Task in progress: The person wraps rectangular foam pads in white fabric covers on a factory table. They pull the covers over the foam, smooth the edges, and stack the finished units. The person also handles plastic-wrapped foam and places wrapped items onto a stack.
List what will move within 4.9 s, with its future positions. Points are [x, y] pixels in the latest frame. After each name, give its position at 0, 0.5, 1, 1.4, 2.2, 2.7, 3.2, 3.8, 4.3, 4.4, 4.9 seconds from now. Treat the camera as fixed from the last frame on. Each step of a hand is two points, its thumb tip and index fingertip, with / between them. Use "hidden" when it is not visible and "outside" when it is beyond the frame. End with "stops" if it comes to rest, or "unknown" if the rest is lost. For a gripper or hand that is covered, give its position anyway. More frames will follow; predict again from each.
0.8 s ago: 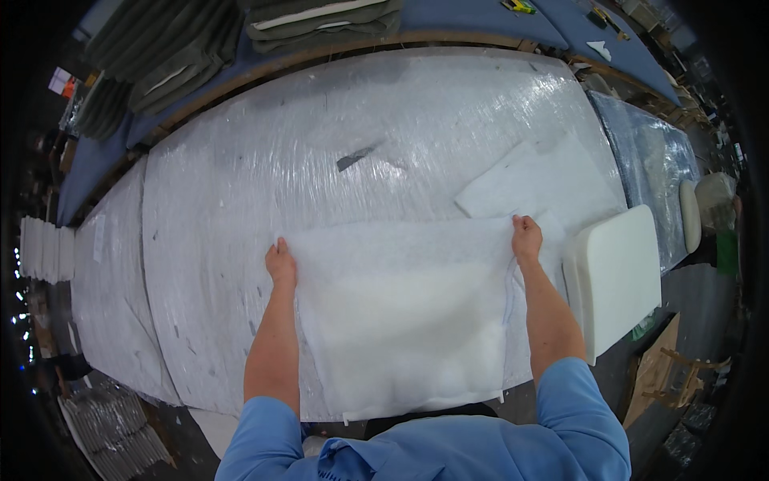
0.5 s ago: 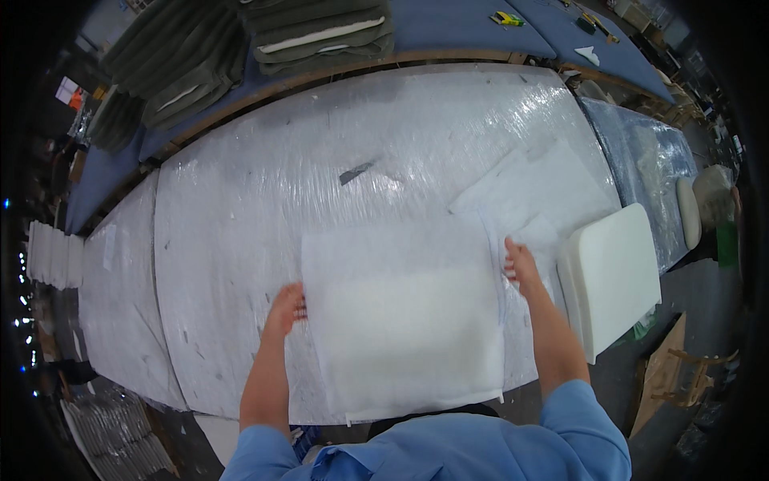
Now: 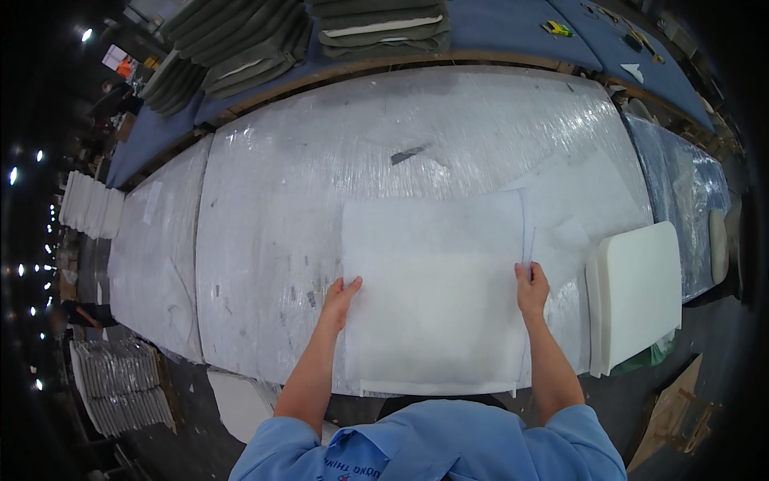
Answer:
white fabric cover: [434, 292] [435, 295] [435, 294] [436, 297] [441, 292] [441, 296] [441, 302] [439, 305] stops
left hand: [361, 278]/[360, 280] [341, 266]/[338, 280] [359, 324]/[359, 324] [368, 343]/[369, 339] [339, 322]/[338, 329] [345, 327]/[344, 328] [351, 309]/[352, 315] [348, 347]/[352, 349] [353, 355]/[352, 354] [356, 356]/[354, 355] [361, 341]/[357, 334]
right hand: [519, 263]/[524, 267] [536, 256]/[536, 267] [521, 308]/[526, 308] [518, 328]/[519, 333] [534, 321]/[536, 322] [529, 334]/[529, 331] [533, 296]/[536, 307] [526, 343]/[527, 345] [525, 351]/[529, 360] [523, 350]/[527, 360] [524, 333]/[527, 336]

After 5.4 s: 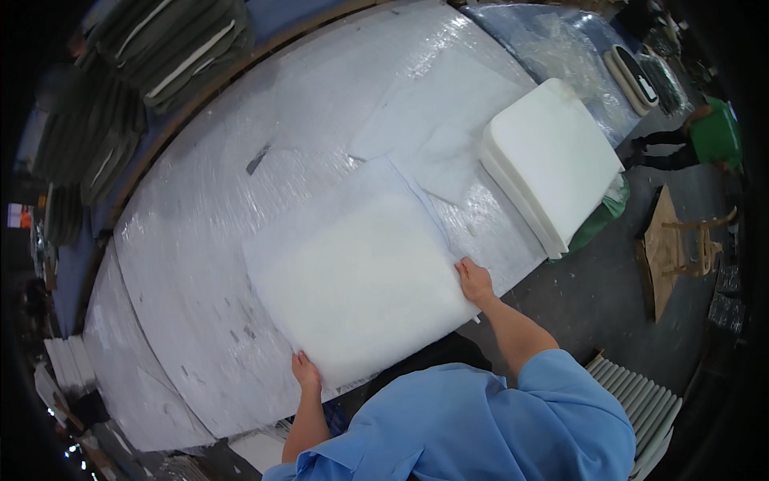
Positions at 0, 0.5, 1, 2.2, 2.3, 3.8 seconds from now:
left hand: [298, 345]/[302, 346] [301, 344]/[306, 343] [310, 353]/[309, 353] [315, 354]/[313, 355] [316, 353]/[313, 354] [287, 328]/[289, 329]
right hand: [455, 262]/[460, 266] [459, 261]/[462, 267] [468, 275]/[474, 273] [466, 267]/[463, 274] [465, 267]/[461, 274] [440, 230]/[440, 235]

